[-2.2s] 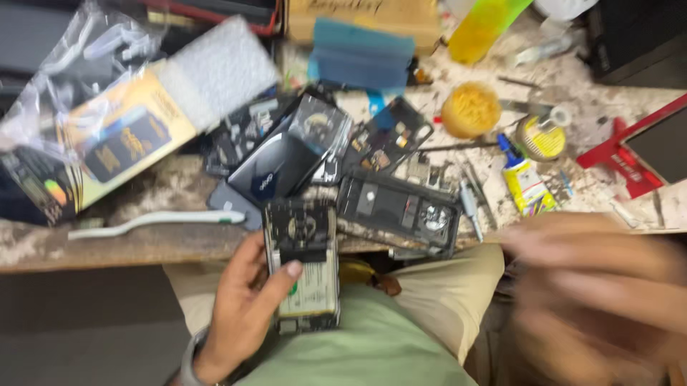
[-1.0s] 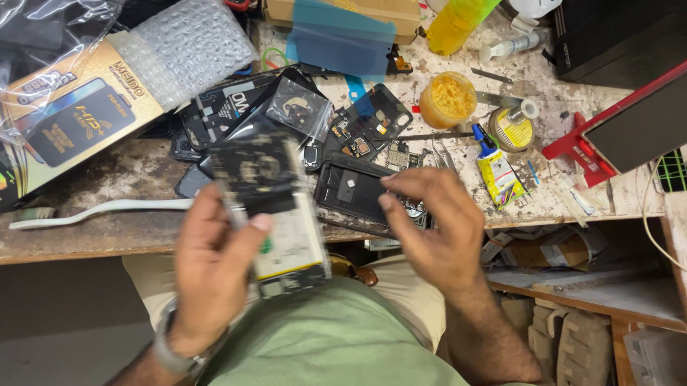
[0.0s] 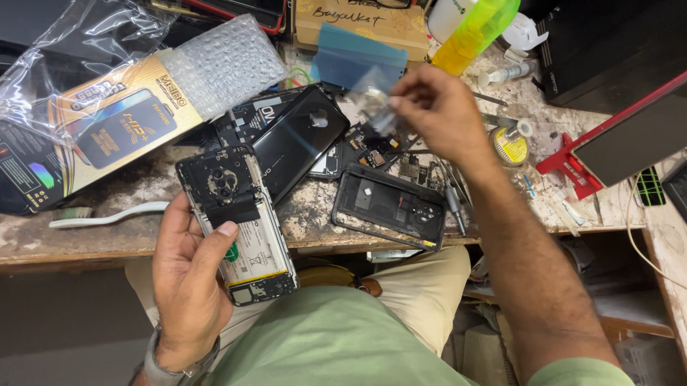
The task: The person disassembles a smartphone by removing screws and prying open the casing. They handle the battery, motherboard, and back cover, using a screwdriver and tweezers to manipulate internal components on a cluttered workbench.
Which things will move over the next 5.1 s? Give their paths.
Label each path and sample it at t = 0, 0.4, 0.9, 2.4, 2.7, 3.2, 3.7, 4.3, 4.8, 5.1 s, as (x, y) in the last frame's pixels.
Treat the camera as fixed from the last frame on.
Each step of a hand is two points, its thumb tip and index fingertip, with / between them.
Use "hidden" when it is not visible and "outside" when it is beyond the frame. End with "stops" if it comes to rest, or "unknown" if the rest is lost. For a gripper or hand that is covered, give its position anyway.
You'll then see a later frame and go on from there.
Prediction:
opened smartphone with exposed battery: (237, 225) (226, 219) (231, 219) (193, 214) (197, 216) (261, 202) (279, 198) (278, 195) (278, 193) (279, 188)
dark blue Vivo back cover: (296, 139) (296, 139) (302, 147) (395, 140) stops
black phone rim frame: hidden hidden hidden (302, 146) (320, 137) (372, 128) (371, 140) (340, 178) (336, 179) (310, 182)
left hand: (228, 227)/(207, 177) (218, 223)/(189, 174) (219, 224)/(193, 172) (186, 220)/(155, 176) (188, 220)/(158, 174) (234, 203)/(223, 155) (251, 199)/(243, 154) (252, 200)/(243, 151) (238, 197)/(240, 151) (235, 194)/(245, 152)
right hand: (390, 106)/(392, 100) (350, 116)/(359, 102) (334, 114)/(346, 99) (285, 220)/(293, 190) (307, 210)/(312, 200) (398, 218)/(394, 211) (415, 228)/(407, 219) (383, 242)/(381, 233) (378, 242)/(377, 233) (356, 248)/(356, 239)

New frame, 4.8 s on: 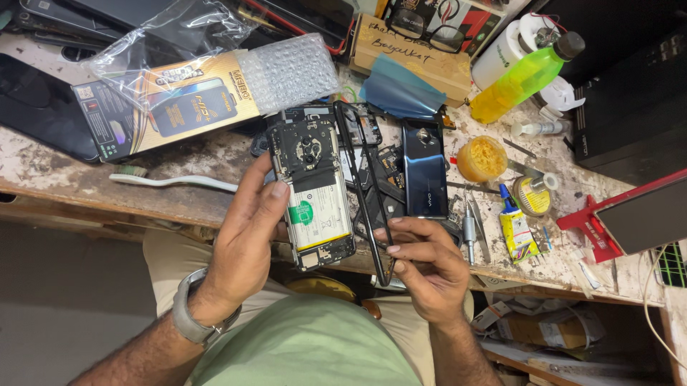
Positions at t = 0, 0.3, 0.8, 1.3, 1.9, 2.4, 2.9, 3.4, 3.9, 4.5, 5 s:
opened smartphone with exposed battery: (311, 193) (313, 189) (313, 191) (310, 193) (312, 205) (311, 207) (310, 202) (303, 195) (335, 161) (357, 161) (344, 180)
black phone rim frame: (365, 193) (340, 190) (313, 191) (310, 193) (316, 206) (316, 207) (315, 202) (306, 195) (335, 161) (357, 161) (399, 170)
left hand: (277, 188)/(286, 149) (274, 185)/(289, 152) (290, 192)/(288, 148) (282, 195)/(284, 148) (284, 188)/(306, 157) (284, 190)/(307, 159) (282, 187)/(301, 153) (274, 185)/(284, 145) (318, 171)/(304, 117) (342, 194)/(327, 125) (327, 193)/(312, 140)
right hand: (393, 260)/(394, 252) (371, 262)/(373, 251) (350, 264)/(348, 247) (354, 252)/(350, 227) (316, 301)/(351, 244) (310, 310)/(348, 248) (319, 301)/(350, 243) (345, 272)/(352, 235) (335, 251)/(382, 191) (353, 239)/(377, 186) (387, 236)/(429, 187)

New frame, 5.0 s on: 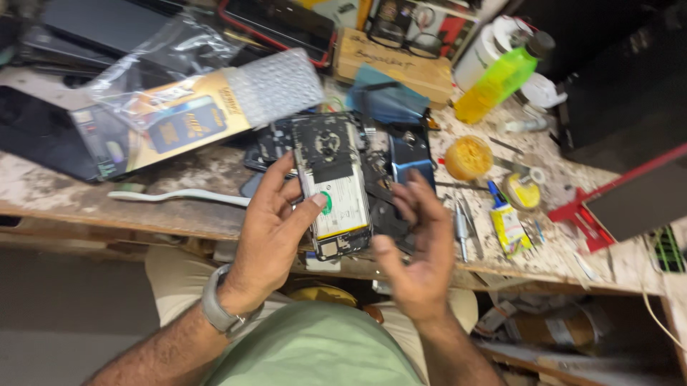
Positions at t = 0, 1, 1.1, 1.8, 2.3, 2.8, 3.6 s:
opened smartphone with exposed battery: (333, 186) (248, 91) (253, 89) (246, 90) stops
black phone rim frame: (384, 172) (417, 170) (417, 166) (374, 215) (319, 216) (331, 225) (331, 225)
left hand: (317, 198)/(300, 149) (247, 80)/(252, 55) (248, 78)/(253, 50) (358, 220)/(363, 129) (304, 219)/(285, 152) (307, 237)/(284, 169) (307, 237)/(285, 168)
right hand: (377, 236)/(414, 186) (430, 235)/(439, 190) (453, 233)/(426, 194) (426, 247)/(417, 292) (416, 278)/(399, 269) (395, 190)/(427, 159) (418, 175)/(446, 136)

